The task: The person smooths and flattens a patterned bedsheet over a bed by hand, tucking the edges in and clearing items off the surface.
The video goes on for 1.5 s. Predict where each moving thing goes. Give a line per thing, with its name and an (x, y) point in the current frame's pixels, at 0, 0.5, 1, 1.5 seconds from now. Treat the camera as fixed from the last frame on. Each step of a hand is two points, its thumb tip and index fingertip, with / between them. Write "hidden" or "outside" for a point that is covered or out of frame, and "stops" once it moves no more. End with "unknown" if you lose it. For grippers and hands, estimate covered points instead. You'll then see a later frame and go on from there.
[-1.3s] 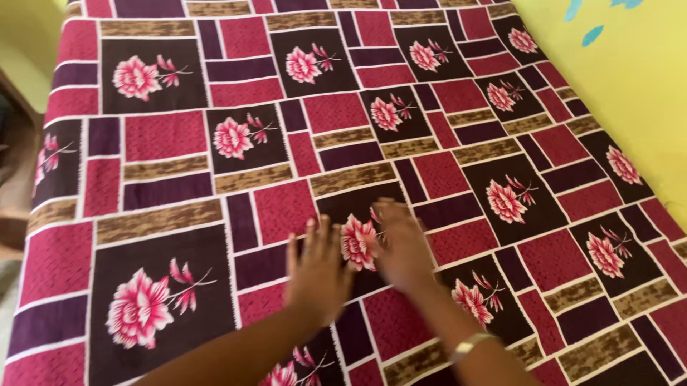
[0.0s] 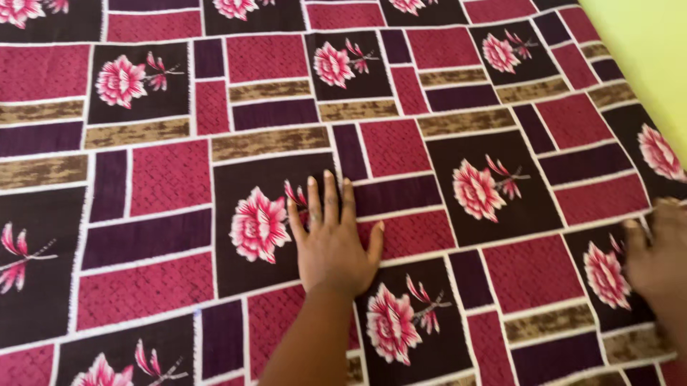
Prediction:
pink floral patterned bedsheet: (311, 182) (390, 209) (415, 223) (410, 248)
left hand: (378, 222)/(343, 179) (393, 251)/(356, 207) outside/(515, 358) outside/(501, 340)
right hand: (623, 216)/(651, 202) (466, 299)/(480, 250) (685, 345)/outside outside

